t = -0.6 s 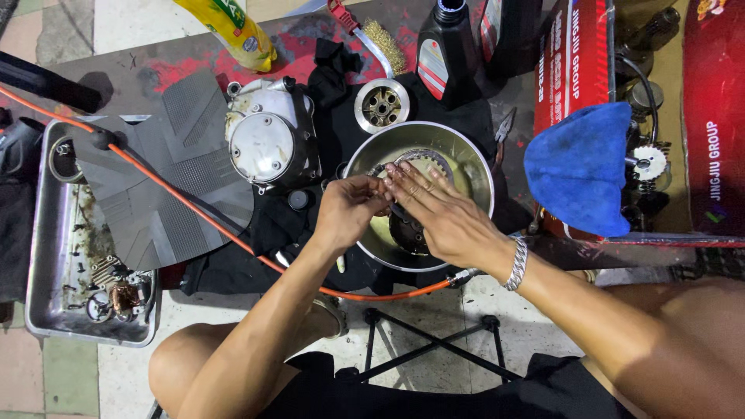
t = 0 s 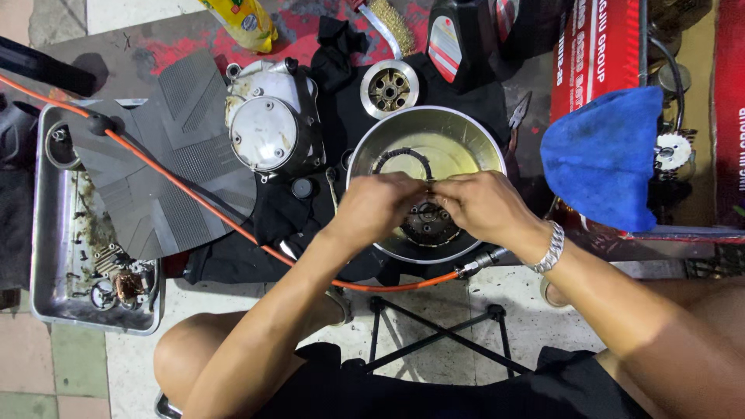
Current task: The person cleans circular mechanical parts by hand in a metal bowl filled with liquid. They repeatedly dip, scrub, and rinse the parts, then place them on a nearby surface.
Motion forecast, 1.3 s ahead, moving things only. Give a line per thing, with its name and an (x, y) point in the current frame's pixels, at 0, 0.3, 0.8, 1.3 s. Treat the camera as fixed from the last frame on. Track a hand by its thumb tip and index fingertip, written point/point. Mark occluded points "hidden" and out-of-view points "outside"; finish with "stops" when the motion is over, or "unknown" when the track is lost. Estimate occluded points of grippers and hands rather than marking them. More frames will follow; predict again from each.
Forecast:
dark toothed clutch plate ring: (426, 192) (424, 167) (427, 157) (425, 156)
left hand: (414, 199)/(420, 186) (392, 171)/(394, 167) stops
right hand: (440, 202)/(432, 190) (459, 156)/(457, 150) (450, 157)/(451, 135) (464, 145)/(458, 142)

